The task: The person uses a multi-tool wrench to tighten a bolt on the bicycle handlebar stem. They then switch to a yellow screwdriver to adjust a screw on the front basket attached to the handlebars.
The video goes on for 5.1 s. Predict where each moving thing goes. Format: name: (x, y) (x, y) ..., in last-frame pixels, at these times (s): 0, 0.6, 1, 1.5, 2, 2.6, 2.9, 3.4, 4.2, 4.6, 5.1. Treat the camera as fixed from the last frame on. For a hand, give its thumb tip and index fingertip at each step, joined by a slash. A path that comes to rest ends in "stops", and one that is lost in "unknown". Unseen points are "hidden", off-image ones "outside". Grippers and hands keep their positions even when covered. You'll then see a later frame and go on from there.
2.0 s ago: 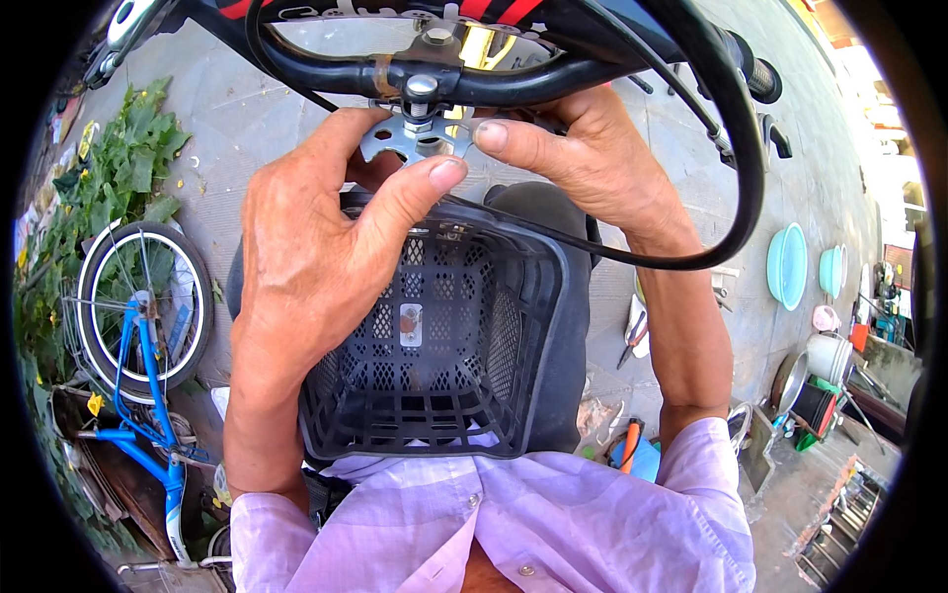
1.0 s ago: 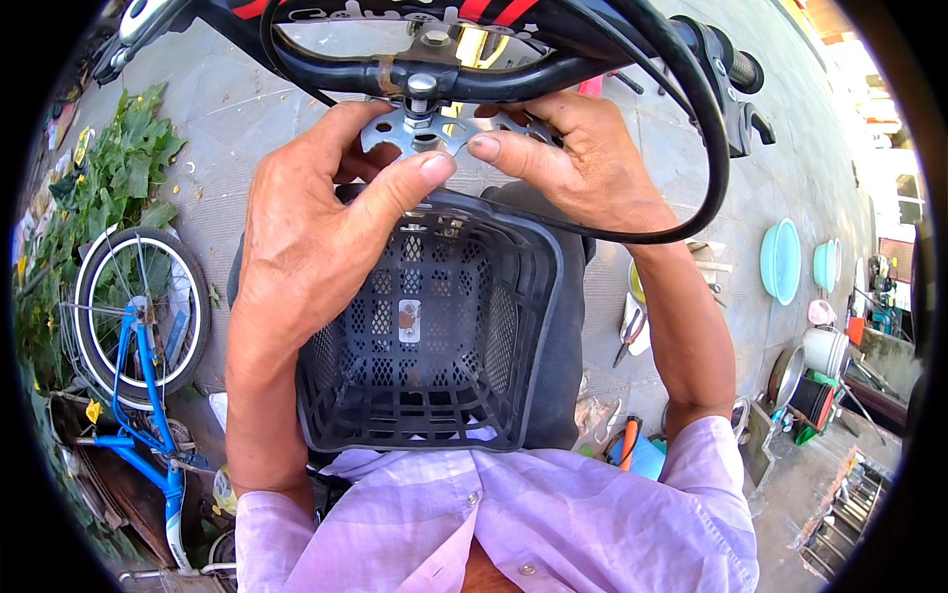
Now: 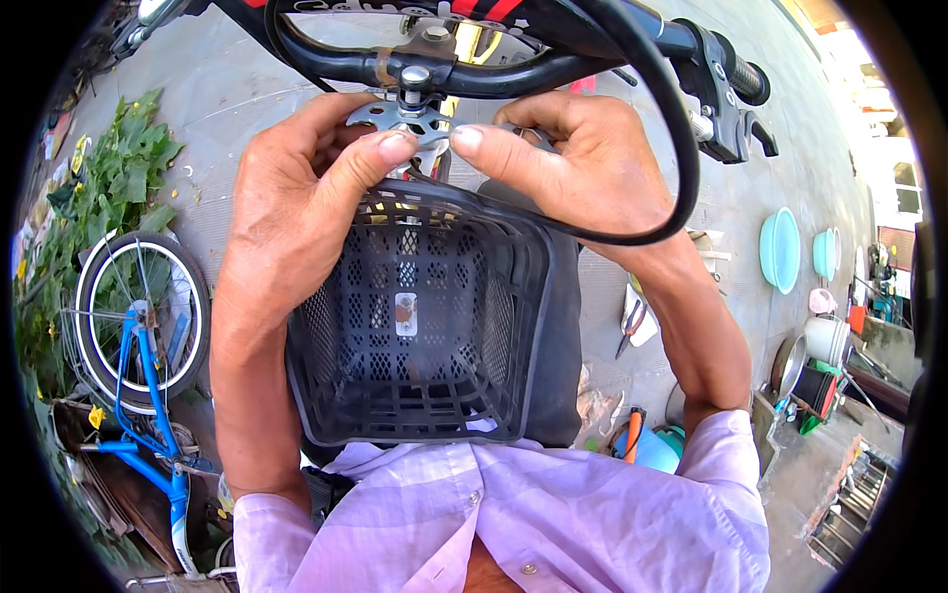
left hand: (408, 140)/(398, 111) (428, 148)/(405, 105) (434, 150)/(400, 112) (442, 147)/(394, 118) (443, 148)/(381, 143) (435, 150)/(381, 129) (404, 155)/(368, 116) (400, 159)/(370, 113) (397, 161)/(368, 116) (416, 162)/(373, 115) (413, 159)/(370, 122)
right hand: (472, 155)/(505, 137) (468, 145)/(492, 132) (465, 146)/(488, 126) (461, 135)/(475, 110) (439, 118)/(431, 99) (490, 138)/(490, 105) (530, 162)/(521, 124) (542, 174)/(526, 115) (539, 158)/(515, 113) (519, 135)/(492, 95) (508, 138)/(493, 88)

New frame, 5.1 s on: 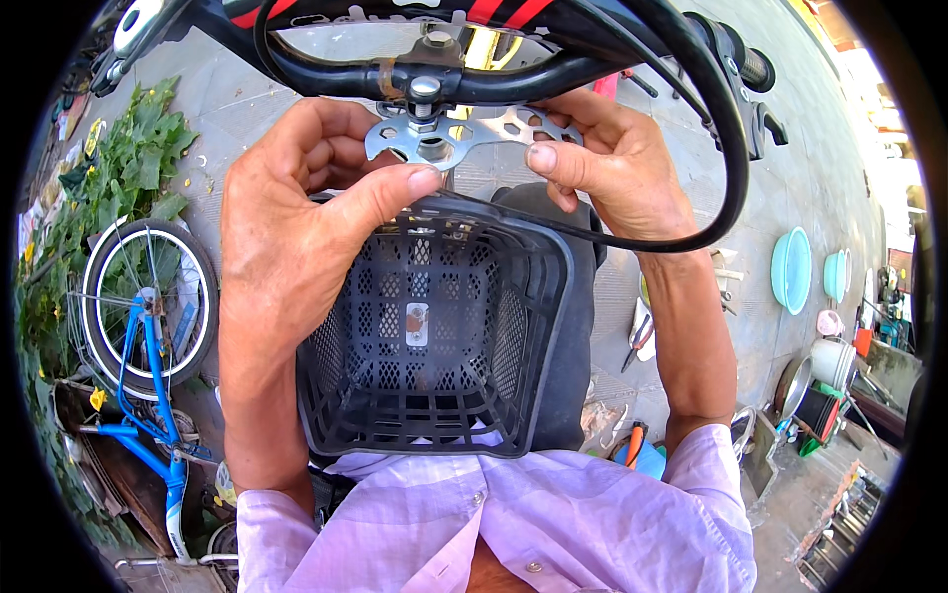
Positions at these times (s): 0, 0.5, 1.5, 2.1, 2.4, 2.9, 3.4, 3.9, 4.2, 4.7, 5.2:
flat silver multi-hole wrench: (474, 130) (472, 128) (468, 124) (462, 123) (461, 121) (458, 117) (465, 131) (465, 145) (478, 141) stops
left hand: (431, 176)/(387, 133) (438, 176)/(392, 144) (458, 179)/(393, 143) (468, 162)/(380, 178) (472, 162)/(380, 181) (463, 166)/(387, 172) (461, 171)/(405, 152) (411, 172)/(375, 138) (409, 164)/(382, 133) (394, 163)/(377, 138) (401, 168)/(381, 132)
right hand: (531, 156)/(516, 101) (508, 144)/(511, 88) (523, 119)/(519, 98) (509, 120)/(521, 100) (505, 116)/(515, 95) (487, 98)/(486, 79) (502, 131)/(490, 105) (501, 176)/(512, 130) (504, 186)/(517, 128) (504, 215)/(491, 139) (500, 199)/(489, 130)

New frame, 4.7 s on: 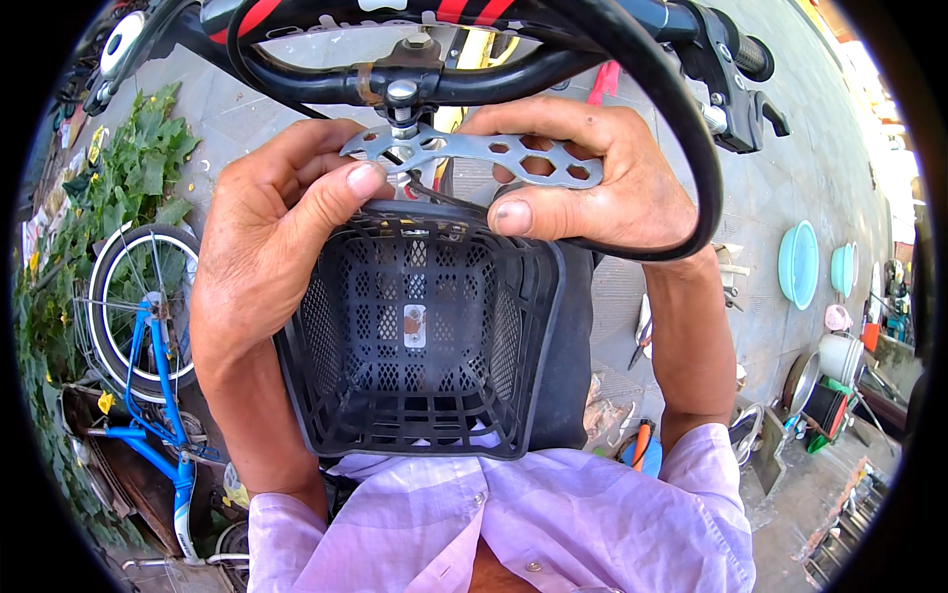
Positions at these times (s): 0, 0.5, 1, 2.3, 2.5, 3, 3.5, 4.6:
left hand: (378, 167)/(366, 141) (385, 171)/(368, 135) (376, 165)/(373, 133) (381, 176)/(366, 122) (376, 168)/(367, 121) (373, 167)/(369, 117) (366, 163)/(364, 115) (391, 175)/(376, 119)
right hand: (490, 215)/(478, 138) (488, 199)/(478, 129) (490, 212)/(474, 136) (498, 218)/(478, 136) (495, 230)/(480, 149) (491, 241)/(478, 144) (490, 225)/(479, 148) (490, 207)/(477, 152)

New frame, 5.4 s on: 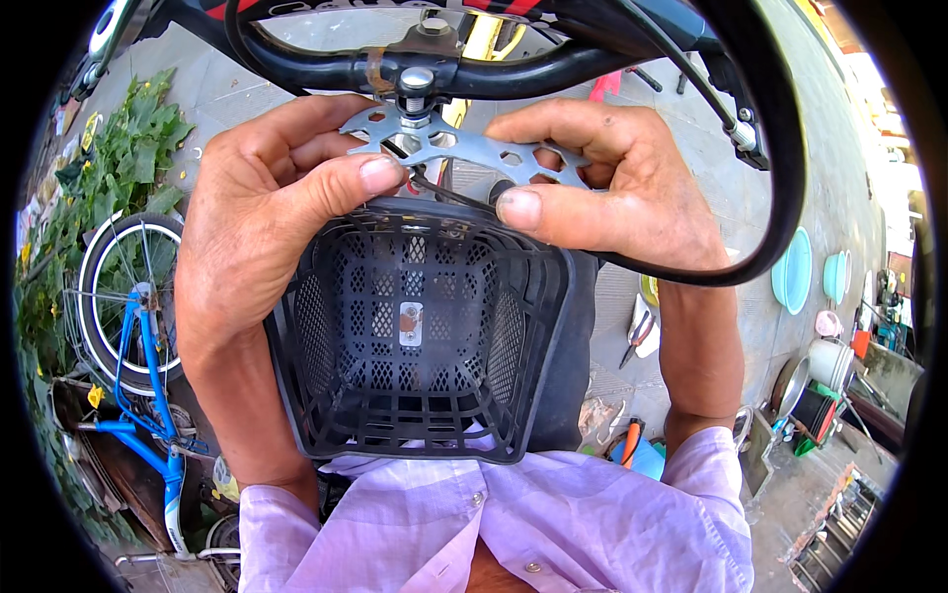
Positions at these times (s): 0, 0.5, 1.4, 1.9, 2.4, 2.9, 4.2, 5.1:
flat silver multi-hole wrench: (470, 147) (468, 148) (467, 144) (466, 141) (466, 135) (455, 133) (469, 132) (476, 130)
right hand: (506, 218)/(495, 154) (508, 232)/(495, 153) (498, 191)/(518, 164) (492, 172)/(530, 170) (482, 166)/(521, 160) (477, 160)/(519, 156) (501, 156)/(526, 123) (509, 140)/(527, 123)

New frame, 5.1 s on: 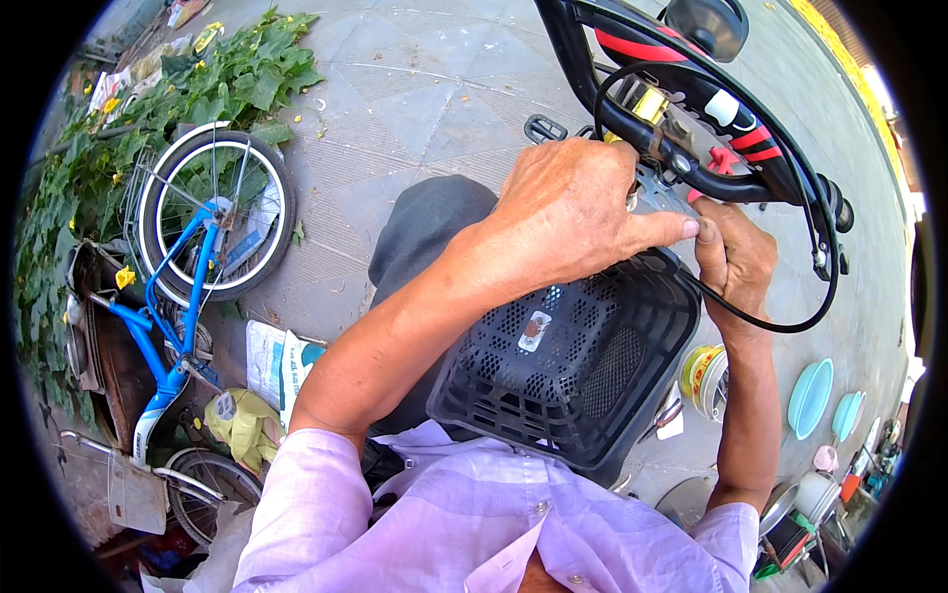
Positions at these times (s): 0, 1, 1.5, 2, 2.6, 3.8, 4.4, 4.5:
left hand: (673, 235)/(615, 188) (652, 218)/(613, 187) (649, 222)/(609, 179) (658, 220)/(616, 175) (644, 211)/(609, 159) (630, 214)/(617, 167) (632, 207)/(617, 172) (634, 210)/(616, 176)
right hand: (692, 220)/(698, 212) (676, 215)/(683, 206) (672, 228)/(683, 213) (683, 245)/(677, 218) (695, 273)/(688, 226) (687, 271)/(677, 223) (700, 255)/(687, 215) (697, 253)/(682, 219)

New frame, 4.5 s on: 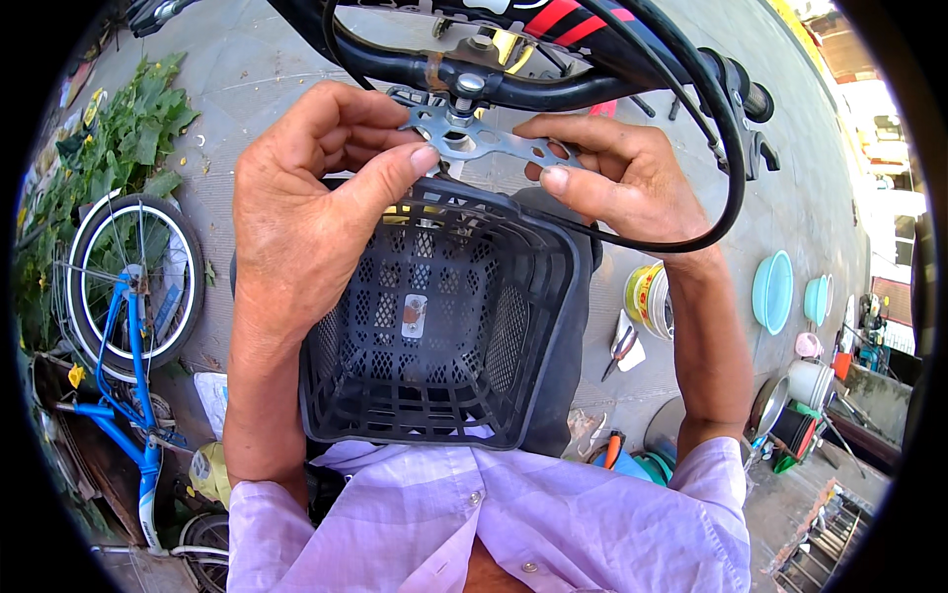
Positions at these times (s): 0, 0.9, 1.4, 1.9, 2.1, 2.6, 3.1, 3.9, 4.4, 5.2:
flat silver multi-hole wrench: (496, 141) (506, 136) (499, 142) (501, 136) (497, 135) (500, 132) (496, 130) (485, 125) (497, 137) (685, 252)
left hand: (431, 156)/(402, 124) (435, 155)/(408, 128) (426, 164)/(403, 134) (428, 160)/(404, 130) (445, 164)/(410, 113) (490, 158)/(438, 112) (493, 160)/(436, 125) (493, 155)/(411, 152) (496, 162)/(417, 158) (315, 335)/(293, 276)
right hand: (548, 180)/(530, 145) (516, 186)/(534, 121) (527, 169)/(539, 121) (528, 156)/(537, 108) (530, 157)/(539, 114) (533, 152)/(548, 103) (530, 133)/(535, 108) (533, 120)/(523, 103) (523, 158)/(540, 139) (641, 246)/(611, 256)

